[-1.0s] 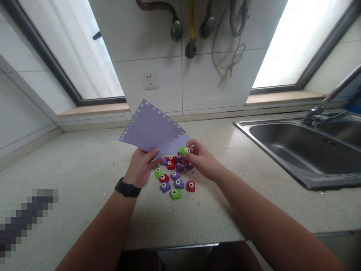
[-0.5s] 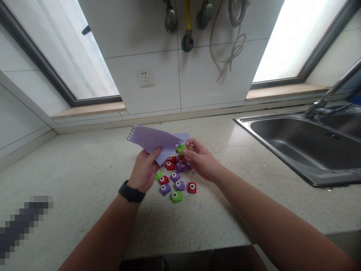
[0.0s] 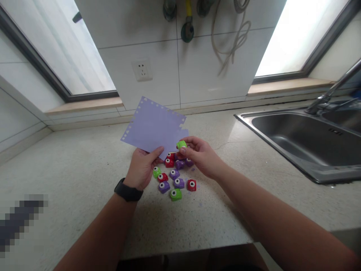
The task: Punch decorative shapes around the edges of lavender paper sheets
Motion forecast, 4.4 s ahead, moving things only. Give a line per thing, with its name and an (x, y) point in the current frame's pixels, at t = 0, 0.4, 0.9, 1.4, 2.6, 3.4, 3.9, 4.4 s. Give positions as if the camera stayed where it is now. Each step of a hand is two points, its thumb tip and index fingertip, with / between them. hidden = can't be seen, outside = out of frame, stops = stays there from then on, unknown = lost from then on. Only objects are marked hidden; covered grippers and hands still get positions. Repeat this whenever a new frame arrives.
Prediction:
left hand: (165, 147)/(159, 138) (168, 149)/(163, 143) (168, 151)/(165, 148) (169, 151)/(165, 156) (170, 152)/(168, 155) stops
right hand: (179, 149)/(181, 143) (178, 150)/(181, 144) (177, 152)/(180, 148) (176, 153)/(181, 149) (176, 154)/(176, 148) stops

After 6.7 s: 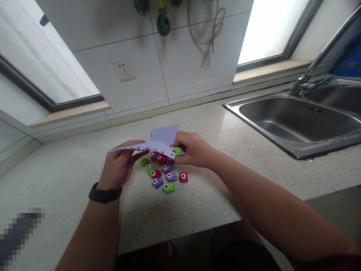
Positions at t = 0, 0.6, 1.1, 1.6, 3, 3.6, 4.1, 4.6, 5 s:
lavender paper sheet with punched edges: (146, 148) (144, 146) (145, 142) (143, 138) (139, 135) (139, 137) (141, 137) (137, 133) (137, 135)
green craft punch: (177, 151) (177, 150) (175, 146) (177, 143) (175, 166) hidden hidden (174, 164) (174, 164)
purple craft punch: (171, 177) (171, 177) (171, 177) (171, 177) (171, 177) (171, 177) (172, 176) (172, 143) (172, 134)
left hand: (136, 147)/(139, 145) (134, 146)/(137, 146) (132, 142)/(133, 143) (130, 140)/(132, 141) (133, 142)/(128, 138) (132, 142)/(127, 140) (133, 142)/(129, 140) (130, 141)/(126, 138) (131, 141)/(125, 139)
right hand: (174, 157)/(175, 152) (173, 156)/(176, 150) (171, 154)/(172, 146) (174, 147)/(175, 139) (174, 167)/(181, 165) (174, 167)/(173, 166) (175, 179)/(175, 176) (173, 149)/(174, 146) (172, 138)/(175, 133)

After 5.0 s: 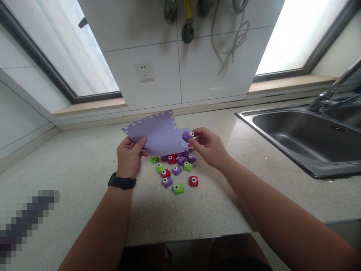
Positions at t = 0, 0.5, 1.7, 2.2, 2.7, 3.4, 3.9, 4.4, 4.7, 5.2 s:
lavender paper sheet with punched edges: (153, 133) (155, 135) (158, 135) (158, 136) (158, 137) (157, 133) (156, 133) (153, 135) (155, 138) (157, 140)
right hand: (188, 140)/(190, 136) (186, 142)/(190, 138) (185, 139)/(189, 139) (185, 143)/(190, 138) (185, 144)/(189, 136) (185, 146)/(189, 137) stops

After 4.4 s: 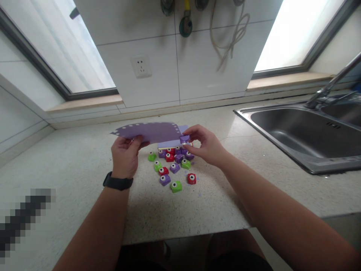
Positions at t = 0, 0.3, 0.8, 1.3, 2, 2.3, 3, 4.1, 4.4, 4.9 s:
lavender paper sheet with punched edges: (150, 132) (152, 135) (155, 137) (157, 139) (157, 137) (157, 134) (156, 137) stops
left hand: (143, 137)/(137, 137) (144, 138)/(138, 140) (147, 139)/(141, 138) (148, 140)/(143, 140) stops

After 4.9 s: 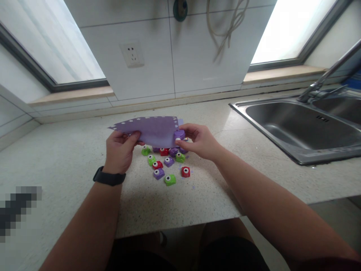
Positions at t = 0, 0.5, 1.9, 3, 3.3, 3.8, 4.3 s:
lavender paper sheet with punched edges: (149, 131) (149, 131) (149, 131) (144, 142) (144, 142) (144, 138) (140, 148)
purple craft punch: (179, 135) (180, 136) (182, 137) (182, 144) (182, 144) (182, 140) (183, 137)
left hand: (141, 133)/(136, 132) (140, 133)/(136, 133) (141, 135)/(136, 134) (143, 141)/(142, 134) (143, 140)/(142, 134) (143, 139)/(140, 134) (127, 133)/(129, 134)
right hand: (175, 143)/(174, 133) (175, 144)/(175, 133) (178, 145)/(177, 136) (178, 152)/(179, 143) (179, 152)/(179, 143) (179, 150)/(178, 138) (180, 144)/(179, 134)

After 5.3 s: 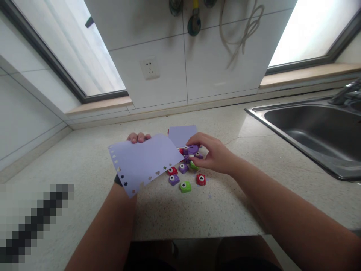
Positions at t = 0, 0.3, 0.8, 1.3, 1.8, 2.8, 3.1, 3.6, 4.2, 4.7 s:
lavender paper sheet with punched edges: (147, 159) (144, 161) (145, 154) (146, 130) (158, 131) (164, 132) (161, 129) (159, 129) (159, 129) (158, 126)
purple craft punch: (191, 151) (190, 156) (190, 161) (188, 172) (189, 176) stops
purple craft punch: (174, 180) (174, 180) (174, 180) (174, 180) (174, 180) (175, 178) (176, 166) (191, 140) (196, 132) (198, 133)
right hand: (192, 158)/(188, 148) (188, 161)/(183, 153) (188, 159)/(188, 163) (187, 173)/(192, 175) (185, 172)/(189, 172) (176, 178)/(173, 175) (179, 167)/(175, 162) (190, 140)/(195, 136) (195, 135)/(196, 128) (193, 139)/(197, 130)

